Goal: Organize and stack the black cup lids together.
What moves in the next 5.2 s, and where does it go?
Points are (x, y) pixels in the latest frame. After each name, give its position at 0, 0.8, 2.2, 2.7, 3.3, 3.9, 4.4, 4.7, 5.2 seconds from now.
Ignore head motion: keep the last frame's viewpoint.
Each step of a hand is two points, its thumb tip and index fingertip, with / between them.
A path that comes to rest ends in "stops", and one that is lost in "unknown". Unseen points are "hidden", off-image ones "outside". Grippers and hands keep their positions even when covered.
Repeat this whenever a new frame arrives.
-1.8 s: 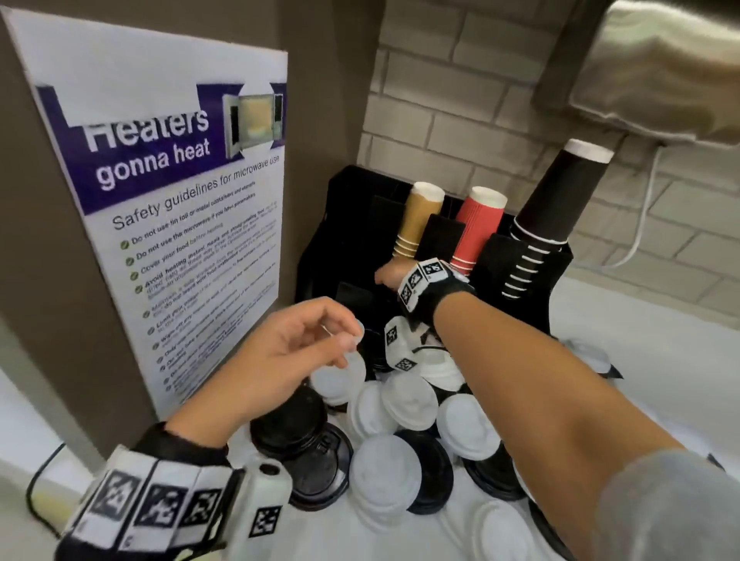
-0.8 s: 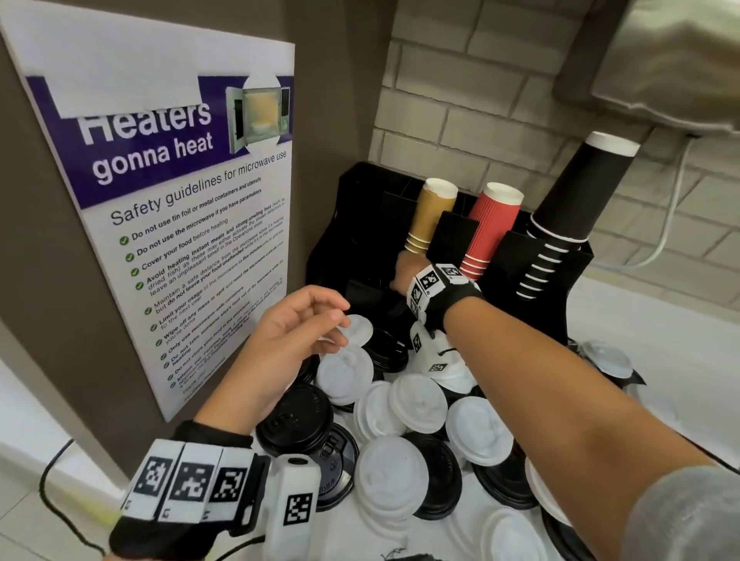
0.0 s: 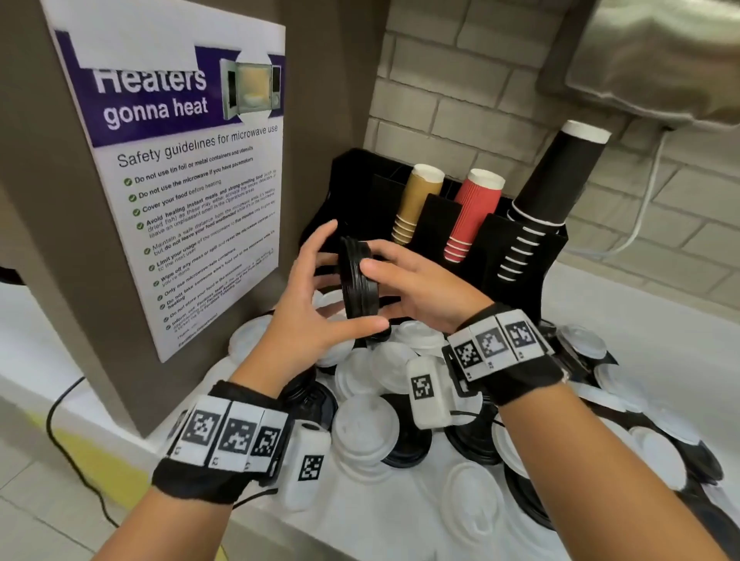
stack of black cup lids: (358, 287) (298, 249) (322, 271) (334, 288) (279, 248) (282, 266) (314, 276) (311, 273) (292, 267)
black cup lid: (365, 317) (368, 318) (342, 270) hidden hidden hidden hidden hidden hidden
black cup lid: (295, 382) (295, 382) (295, 382) (295, 382) (269, 366) (345, 287) (333, 279) (326, 275) hidden
left hand: (385, 326)/(342, 225) (326, 267)/(299, 203) (332, 249)/(330, 226) (344, 266)/(354, 248) (299, 235)/(286, 206) (304, 250)/(294, 207) (321, 248)/(335, 224) (317, 245)/(330, 219) (311, 259)/(304, 222)
right hand: (357, 263)/(341, 252) (370, 321)/(364, 302) (338, 299)/(347, 241) (334, 313)/(352, 245) (270, 396)/(282, 344) (338, 306)/(337, 257) (325, 299)/(339, 237) (318, 297)/(332, 230) (319, 312)/(332, 239)

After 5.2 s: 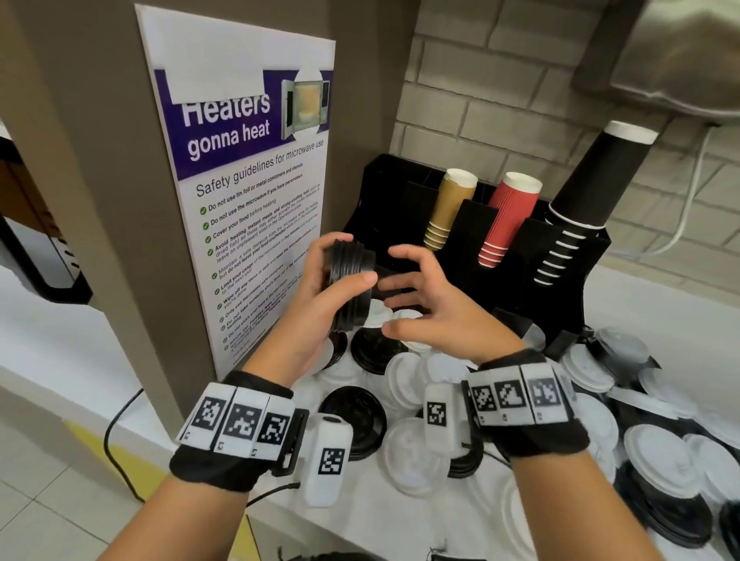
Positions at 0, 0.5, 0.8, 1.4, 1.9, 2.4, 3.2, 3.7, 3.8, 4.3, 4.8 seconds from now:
stack of black cup lids: (349, 285) (340, 268) (339, 268) (364, 285) (382, 295) (349, 259) (324, 259) (327, 263) (335, 264) (376, 278) (392, 286)
black cup lid: (351, 421) (352, 427) (351, 415) (406, 302) (412, 297) hidden hidden hidden hidden hidden hidden
black cup lid: (334, 347) (334, 347) (334, 347) (334, 347) (334, 347) (334, 347) (313, 350) (330, 324) (365, 305) (423, 279) (426, 282)
left hand: (370, 277)/(358, 238) (365, 268)/(341, 215) (358, 265)/(339, 213) (386, 276)/(369, 235) (402, 282)/(393, 237) (374, 257)/(352, 208) (345, 253)/(328, 205) (348, 259)/(333, 211) (356, 261)/(340, 213) (404, 278)/(381, 223) (414, 288)/(397, 235)
right hand: (376, 329)/(383, 254) (349, 442)/(328, 374) (346, 435)/(326, 373) (402, 323)/(410, 268) (395, 320)/(403, 256) (356, 299)/(350, 277) (314, 339)/(310, 296) (320, 332)/(313, 302) (342, 308)/(332, 275) (414, 302)/(416, 250) (410, 305)/(410, 247)

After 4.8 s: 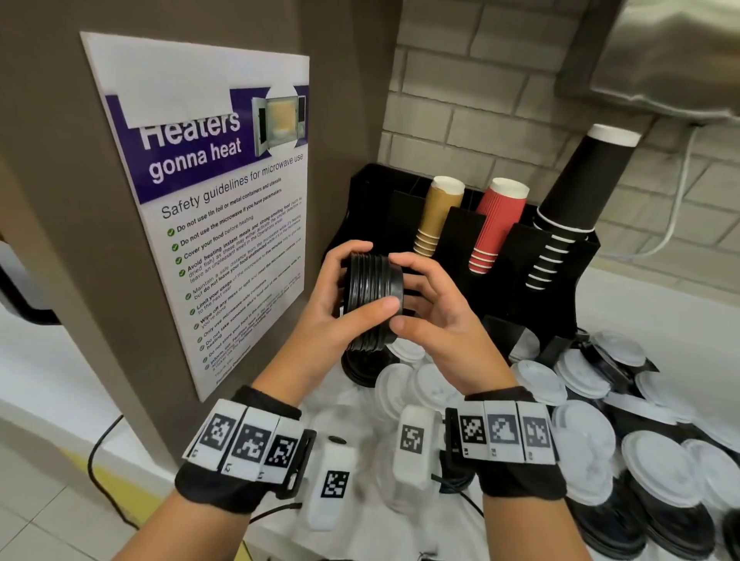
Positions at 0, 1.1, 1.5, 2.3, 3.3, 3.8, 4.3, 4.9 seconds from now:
stack of black cup lids: (371, 301) (316, 282) (312, 280) (390, 315) (357, 301) (363, 301) (358, 300) (373, 303)
black cup lid: (367, 364) (359, 361) (357, 360) (422, 321) hidden hidden hidden hidden
white cup lid: (404, 475) (404, 475) (404, 475) (404, 475) (402, 473) (372, 374) (379, 389) hidden
black cup lid: (454, 472) (454, 472) (454, 472) (454, 472) (454, 472) (454, 472) (454, 472) (444, 438)
left hand: (392, 303)/(376, 248) (337, 287)/(312, 227) (334, 284)/(308, 222) (407, 318)/(393, 264) (377, 305)/(358, 249) (384, 304)/(364, 248) (380, 302)/(359, 247) (395, 304)/(373, 253)
right hand: (390, 320)/(390, 260) (345, 368)/(334, 349) (367, 362)/(333, 340) (417, 339)/(423, 284) (417, 511)/(374, 433) (358, 415)/(357, 337) (367, 409)/(377, 357) (449, 466)/(413, 394)

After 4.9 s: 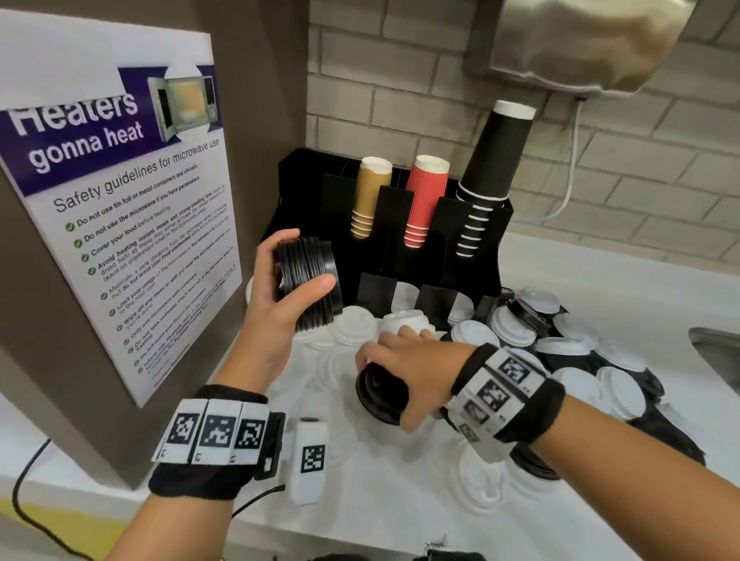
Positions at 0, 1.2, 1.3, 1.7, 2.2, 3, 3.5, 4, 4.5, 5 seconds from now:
stack of black cup lids: (308, 282) (365, 314) (373, 311) (354, 300) (314, 291) (316, 286) (316, 283) (365, 314) (386, 320) (373, 302)
black cup lid: (384, 393) (394, 311) hidden hidden hidden hidden hidden hidden hidden hidden
white cup lid: (401, 366) (401, 366) (401, 366) (401, 366) (376, 339) hidden hidden hidden hidden hidden
black cup lid: hidden (429, 371) (429, 371) (429, 371) (429, 371) (406, 364) (388, 318) (360, 291) (386, 303) hidden
white cup lid: (453, 390) (453, 390) (453, 390) (453, 390) (453, 390) (453, 390) (453, 390) (453, 390) (453, 390) (439, 398)
left hand: (327, 279)/(303, 234) (378, 303)/(368, 267) (360, 283)/(390, 281) (331, 275)/(363, 273) (296, 271)/(312, 261) (297, 264)/(317, 260) (295, 257)/(320, 254) (341, 284)/(380, 288) (359, 285)/(403, 295) (357, 281)/(380, 278)
right hand: (398, 424)/(361, 366) (383, 323)/(392, 271) (377, 308)/(390, 266) (397, 346)/(396, 316) (381, 364)/(353, 314) (400, 381)/(385, 344) (385, 307)/(376, 303) (380, 304)/(375, 269) (396, 320)/(393, 278) (445, 428)/(427, 371)

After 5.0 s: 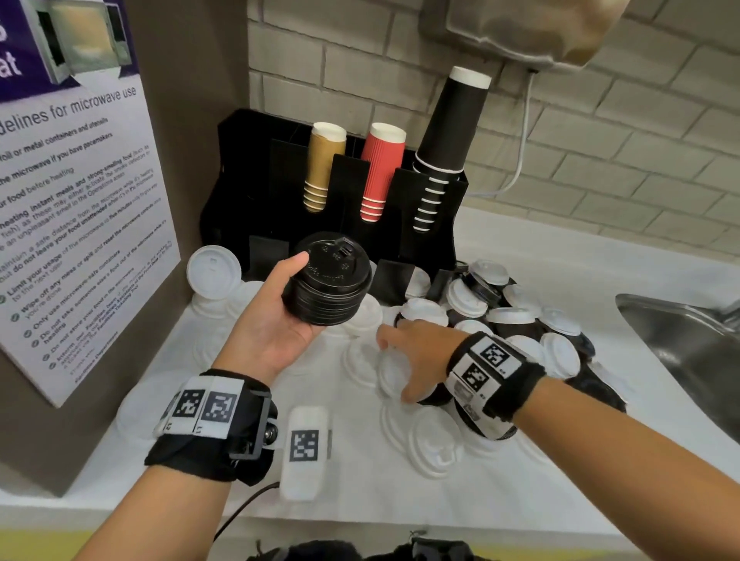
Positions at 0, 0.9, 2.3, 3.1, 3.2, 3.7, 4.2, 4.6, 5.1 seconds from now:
stack of black cup lids: (327, 279) (333, 278) (347, 283) (340, 280) (342, 280) (373, 300) (386, 315) (388, 308) (373, 300)
black cup lid: (434, 392) (412, 315) hidden hidden hidden hidden hidden hidden hidden
black cup lid: hidden hidden (420, 331) (417, 325) (419, 316) (417, 270) (401, 297) (397, 286) hidden
left hand: (309, 256)/(334, 253) (309, 253)/(331, 248) (330, 271)/(334, 248) (324, 273)/(323, 240) (328, 278)/(327, 241) (373, 307)/(372, 267) (392, 331)/(387, 272) (380, 301)/(380, 269) (345, 268)/(374, 269)
right hand: (403, 400)/(385, 346) (411, 333)/(401, 286) (413, 313)/(430, 294) (412, 342)/(409, 299) (413, 329)/(409, 290) (420, 271)/(419, 246) (395, 308)/(390, 266) (401, 302)/(401, 257) (485, 460)/(451, 383)

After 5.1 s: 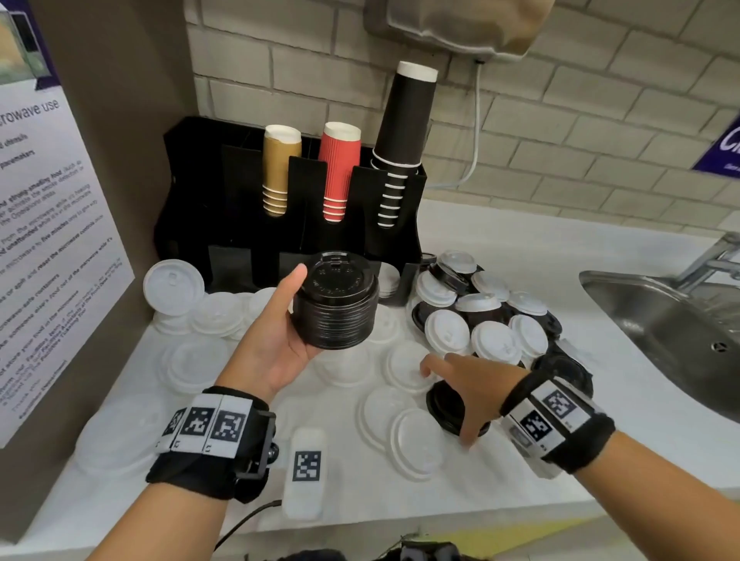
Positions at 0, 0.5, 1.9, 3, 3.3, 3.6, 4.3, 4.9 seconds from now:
stack of black cup lids: (335, 301) (346, 302) (365, 306) (320, 293) (323, 288) (325, 287) (335, 282) (339, 297)
black cup lid: (456, 407) (461, 380) (371, 280) hidden hidden hidden hidden hidden
black cup lid: (423, 317) (423, 317) (423, 317) (439, 319) (436, 316) (428, 319) (383, 243) (348, 272)
left hand: (303, 271)/(335, 269) (342, 308)/(343, 277) (361, 325)/(360, 277) (316, 321)/(315, 267) (319, 314)/(318, 262) (325, 311)/(321, 263) (328, 298)/(323, 254) (339, 315)/(326, 250)
right hand: (462, 446)/(425, 374) (460, 410)/(435, 348) (406, 268)/(397, 229) (417, 321)/(421, 294) (421, 321)/(420, 303) (413, 327)/(413, 298) (385, 239)/(379, 201) (337, 272)/(330, 231)

